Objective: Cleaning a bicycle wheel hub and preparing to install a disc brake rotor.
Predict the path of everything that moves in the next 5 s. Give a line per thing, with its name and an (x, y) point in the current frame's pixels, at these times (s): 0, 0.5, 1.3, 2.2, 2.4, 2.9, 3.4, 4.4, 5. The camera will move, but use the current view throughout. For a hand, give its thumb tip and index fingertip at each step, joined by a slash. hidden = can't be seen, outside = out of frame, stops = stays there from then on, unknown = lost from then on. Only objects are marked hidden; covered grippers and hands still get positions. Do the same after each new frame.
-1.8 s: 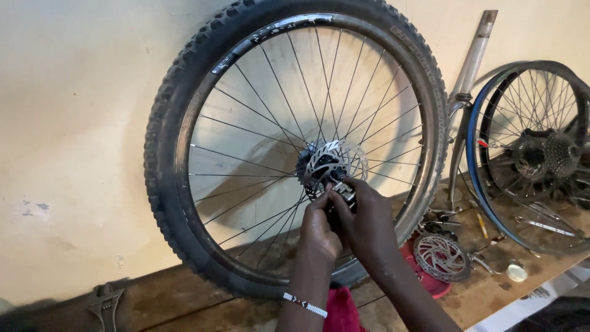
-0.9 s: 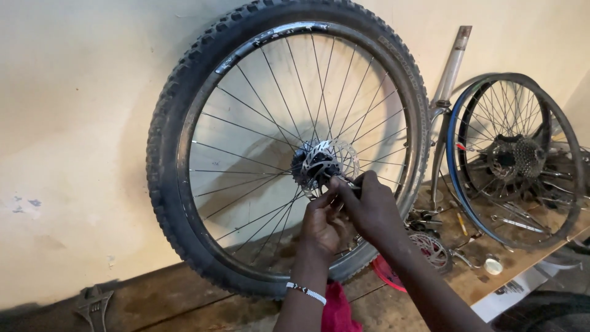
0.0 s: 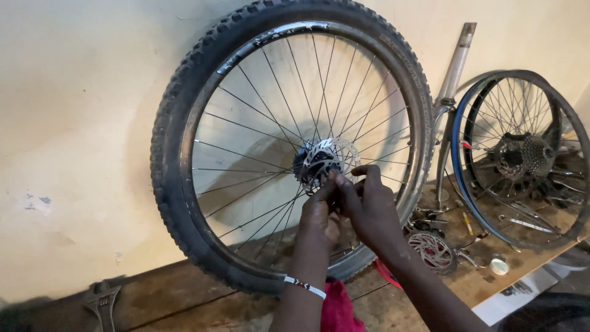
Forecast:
black and silver folding multi-tool: (347, 187) (338, 181) (339, 176) (340, 183) (344, 180) (336, 182) (338, 186) (336, 182) (337, 176)
left hand: (335, 167)/(338, 183) (324, 179)/(338, 190) (328, 176)/(334, 199) (324, 175)/(341, 178) (325, 174)/(340, 178) (313, 178)/(333, 191) (327, 166)/(339, 173) (318, 169)/(337, 180) (325, 170)/(338, 182)
right hand: (336, 184)/(349, 178) (341, 168)/(340, 194) (348, 171)/(353, 177) (343, 169)/(347, 195) (335, 176)/(349, 174) (330, 169)/(344, 192) (343, 171)/(349, 181) (341, 173)/(343, 194) (337, 195)/(347, 177)

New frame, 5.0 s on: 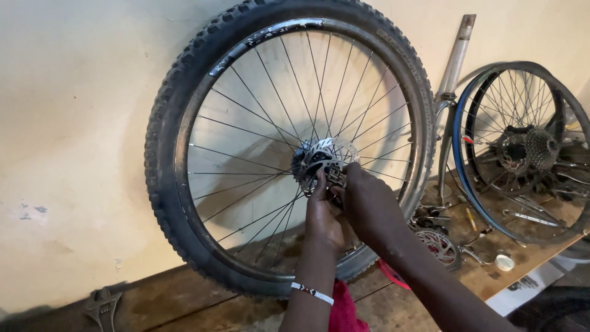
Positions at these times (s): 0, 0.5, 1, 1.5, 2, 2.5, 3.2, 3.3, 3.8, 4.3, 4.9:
black and silver folding multi-tool: (336, 178) (334, 184) (337, 177) (338, 179) (337, 185) (332, 189) (335, 184) (335, 183) (336, 181) (326, 183) (329, 180)
left hand: (324, 172)/(338, 184) (319, 180)/(335, 197) (327, 162)/(333, 176) (328, 165)/(331, 179) (318, 170)/(339, 176) (331, 159)/(337, 171) (326, 176)/(336, 181) (324, 178)/(336, 187) (321, 178)/(334, 188) (318, 181)/(329, 184) (323, 170)/(334, 176)
right hand: (337, 198)/(347, 179) (334, 175)/(338, 207) (329, 175)/(346, 198) (331, 188)/(343, 181) (346, 178)/(342, 195) (333, 180)/(346, 198) (332, 179)/(349, 188) (326, 185)/(345, 184) (338, 173)/(334, 179) (318, 187)/(338, 194) (326, 170)/(334, 198)

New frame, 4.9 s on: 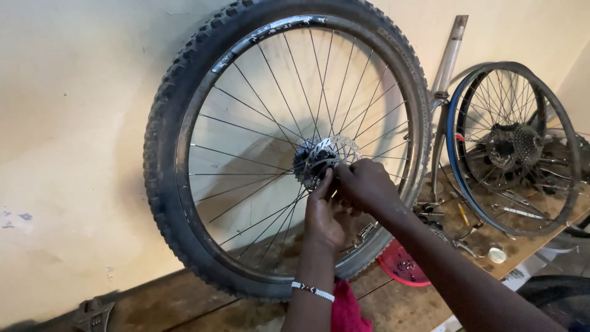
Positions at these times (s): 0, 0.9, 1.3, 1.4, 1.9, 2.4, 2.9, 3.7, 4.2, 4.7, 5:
black and silver folding multi-tool: (336, 180) (343, 185) (354, 176) (368, 185) (424, 237) (438, 266) (426, 260) (418, 257) (423, 255) (426, 256) (450, 247)
left hand: (329, 170)/(340, 175) (347, 142)/(348, 164) (334, 157)/(353, 178) (347, 170)/(359, 184) (406, 234)/(404, 238) (395, 270)/(393, 269) (413, 259)/(411, 255) (401, 259)/(399, 258) (411, 257)/(412, 258) (405, 261)/(415, 266) (411, 243)/(422, 251)
right hand: (333, 170)/(341, 198) (337, 168)/(336, 181) (349, 164)/(351, 187) (358, 166)/(360, 192) (418, 230)/(419, 237) (428, 266)/(426, 263) (421, 262)/(418, 257) (419, 261)/(414, 257) (426, 262)/(426, 257) (426, 262)/(424, 259) (438, 247)/(435, 243)

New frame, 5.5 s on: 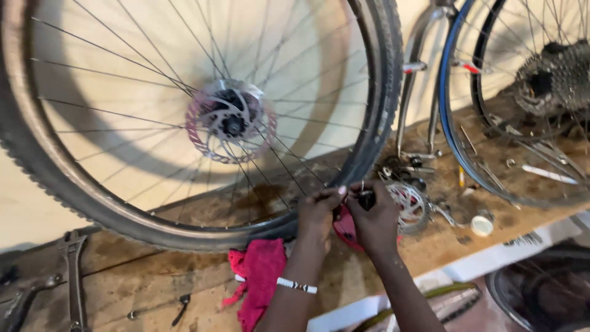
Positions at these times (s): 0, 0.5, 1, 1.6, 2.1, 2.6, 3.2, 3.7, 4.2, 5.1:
black and silver folding multi-tool: (364, 196) (268, 180) (237, 184) (217, 187) (228, 172) (226, 155) (223, 150) (221, 149) (212, 153) (221, 162)
small rotor bolt: hidden hidden (222, 163) (214, 166) (219, 152) (211, 142) (212, 141) hidden hidden (207, 145)
left hand: (346, 188)/(343, 191) (251, 164)/(256, 168) (210, 158)/(226, 156) (207, 161)/(218, 162) (213, 147)/(229, 144) (208, 132)/(213, 141) (212, 131)/(221, 135) (217, 132)/(228, 138) (228, 152)/(244, 152) (178, 154)/(202, 163)
right hand: (345, 194)/(353, 186) (248, 185)/(261, 163) (210, 187)/(236, 171) (197, 187)/(217, 167) (207, 170)/(230, 155) (210, 159)/(224, 139) (211, 156)/(220, 132) (207, 155)/(218, 133) (194, 137)/(231, 166) (223, 152)/(234, 187)

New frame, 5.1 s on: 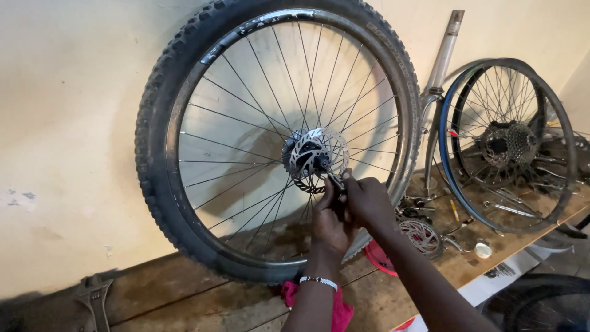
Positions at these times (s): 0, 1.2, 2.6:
left hand: (321, 174)/(341, 180) (329, 180)/(344, 193) (330, 173)/(337, 188)
right hand: (344, 175)/(346, 203) (347, 171)/(343, 199) (331, 176)/(345, 183)

